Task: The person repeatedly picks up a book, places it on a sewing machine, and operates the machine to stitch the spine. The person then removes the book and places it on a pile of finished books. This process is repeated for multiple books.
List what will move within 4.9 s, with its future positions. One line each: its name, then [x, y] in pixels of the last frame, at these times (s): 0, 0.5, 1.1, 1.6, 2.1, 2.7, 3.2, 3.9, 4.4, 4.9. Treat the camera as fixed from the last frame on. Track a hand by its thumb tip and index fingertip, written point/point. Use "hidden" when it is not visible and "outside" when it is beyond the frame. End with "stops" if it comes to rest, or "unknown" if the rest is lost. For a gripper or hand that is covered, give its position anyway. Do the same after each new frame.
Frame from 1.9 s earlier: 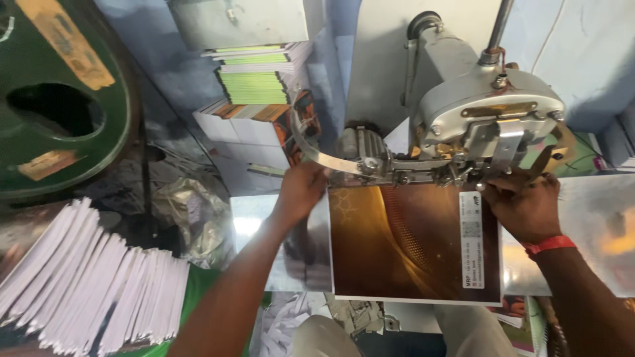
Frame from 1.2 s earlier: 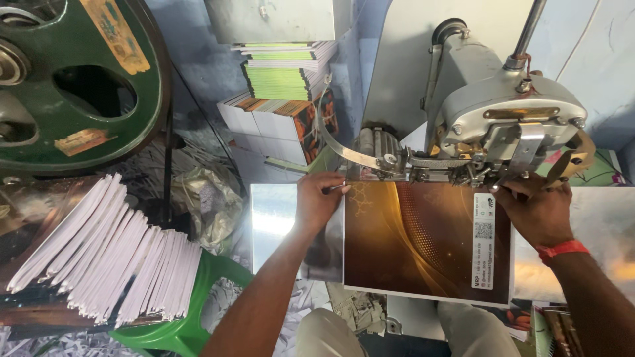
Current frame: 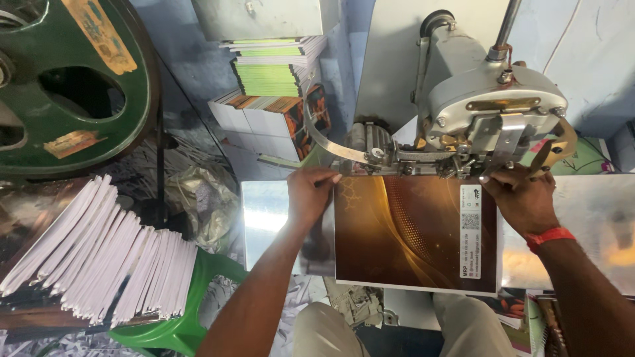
brown glossy notebook: [416, 234] [423, 231] [426, 231] [444, 235] [479, 232] [482, 227] [510, 227] [540, 225] [540, 223] [551, 224]
left hand: [338, 175]/[336, 170] [344, 177]/[342, 171] [347, 179]/[348, 172] [362, 178]/[362, 174] [396, 184]/[394, 174] [400, 178]/[398, 167] [425, 184]/[422, 170] [448, 184]/[443, 167] [451, 186]/[442, 168] [441, 189]/[437, 163]
right hand: [483, 180]/[488, 178] [500, 177]/[500, 174] [506, 180]/[499, 168] [527, 179]/[521, 171] [567, 179]/[560, 176] [570, 173]/[562, 169] [598, 174]/[593, 171] [520, 180]/[515, 167] [524, 179]/[518, 164] [553, 189]/[556, 164]

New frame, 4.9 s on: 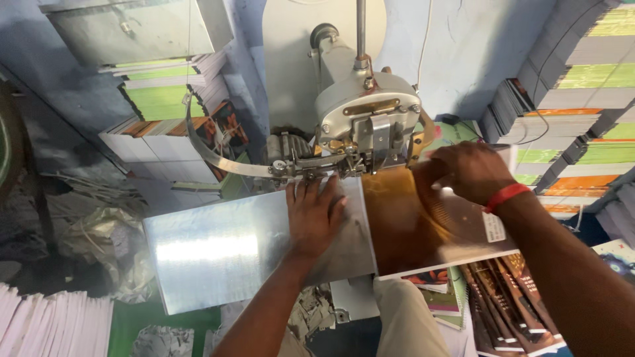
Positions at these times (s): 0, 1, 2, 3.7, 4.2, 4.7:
brown glossy notebook: [442, 213] outside [562, 272] hidden hidden hidden
left hand: [343, 200]/[334, 176] [359, 220]/[363, 196] [359, 222]/[365, 198] outside outside outside
right hand: [438, 180]/[436, 157] [600, 131]/[613, 133] [575, 184]/[580, 184] unknown

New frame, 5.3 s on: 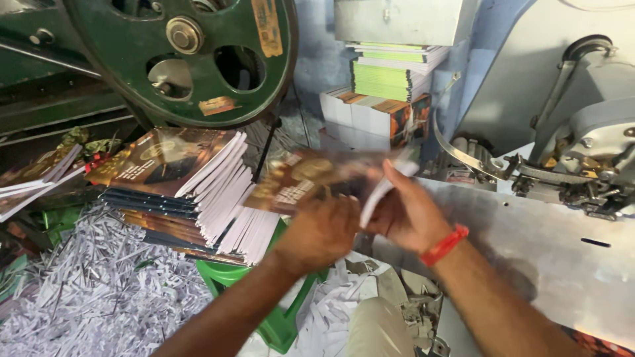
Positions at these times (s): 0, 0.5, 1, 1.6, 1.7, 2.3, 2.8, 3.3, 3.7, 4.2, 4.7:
brown glossy notebook: [327, 183] [385, 213] [436, 247] [482, 249] [477, 257] [464, 257] [421, 219] [364, 177] [338, 187] [368, 214] [435, 213]
left hand: [343, 224]/[349, 199] [420, 282]/[424, 260] [445, 213]/[440, 172] [466, 250]/[482, 227] [443, 242]/[458, 231] [386, 243]/[389, 239] [345, 217]/[343, 220] [296, 185]/[297, 188] [278, 185]/[279, 180] [317, 184]/[318, 183] [395, 157]/[390, 149]
right hand: [388, 177]/[370, 183] [421, 226]/[420, 217] [492, 269]/[486, 252] [531, 279]/[536, 273] [533, 284]/[533, 275] [534, 283]/[525, 267] [506, 264]/[500, 233] [459, 245]/[450, 235] [423, 225]/[416, 213] [437, 225]/[432, 214] [510, 219]/[518, 216]

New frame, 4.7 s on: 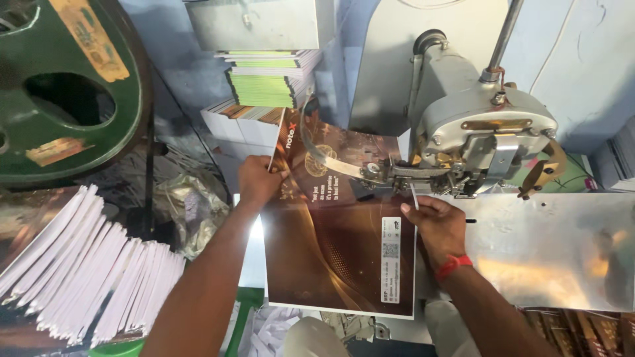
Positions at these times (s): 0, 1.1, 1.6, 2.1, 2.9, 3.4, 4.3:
brown glossy notebook: [340, 218] [347, 243] [347, 243] [349, 243] [351, 246] [383, 252] [415, 255]
left hand: [291, 169]/[284, 162] [288, 188]/[286, 183] [273, 192]/[271, 182] [272, 197]/[272, 184] [306, 200]/[306, 193] [338, 205]/[335, 194] [366, 208]/[362, 195]
right hand: [404, 208]/[411, 202] [418, 201]/[431, 203] [337, 225]/[330, 191] [338, 224]/[332, 189] [347, 230]/[351, 193] [448, 233]/[452, 219] [472, 214]/[485, 190]

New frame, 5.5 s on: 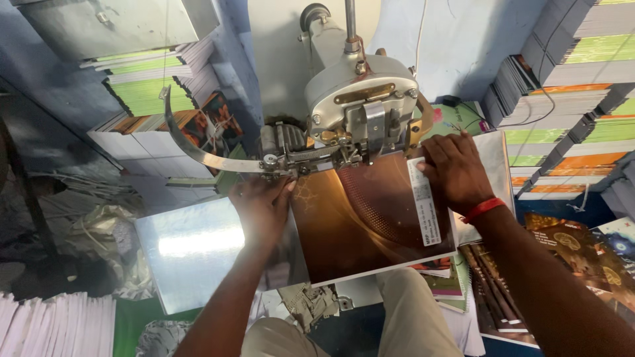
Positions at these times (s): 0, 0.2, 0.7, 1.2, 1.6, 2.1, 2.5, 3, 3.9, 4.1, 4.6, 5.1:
brown glossy notebook: [372, 218] [374, 218] [379, 215] [402, 212] [418, 207] [423, 204] [423, 203] [423, 203] [581, 125] outside [561, 271] [561, 271]
left hand: [291, 184]/[285, 173] [293, 185]/[288, 173] [299, 184]/[293, 174] [324, 187]/[316, 170] [330, 180]/[326, 166] [339, 178]/[332, 167] [341, 179]/[332, 168] [341, 185]/[333, 168] [337, 190]/[330, 167] [337, 191]/[329, 167] [341, 189]/[332, 164] [325, 194]/[318, 167]
right hand: [421, 166]/[425, 145] [424, 165]/[428, 144] [430, 162]/[433, 142] [435, 155]/[434, 137] [390, 174]/[386, 152] [398, 169]/[398, 150] [400, 171]/[398, 150] [418, 180]/[422, 150] [624, 125]/outside outside [554, 212]/[576, 206] [417, 150]/[421, 142]

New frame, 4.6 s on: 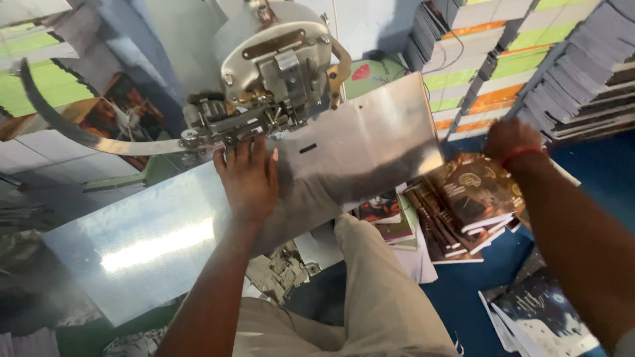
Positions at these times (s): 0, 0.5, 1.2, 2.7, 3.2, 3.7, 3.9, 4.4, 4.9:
brown glossy notebook: hidden hidden hidden outside outside outside outside outside [86, 284]
left hand: [276, 152]/[261, 128] [261, 161]/[247, 133] [178, 182]/[164, 164] [164, 223]/[144, 189] outside outside outside [74, 356]/[58, 355] [65, 264]/outside
right hand: [472, 140]/[488, 131] [344, 98]/[347, 91] [318, 109]/[321, 100] unknown

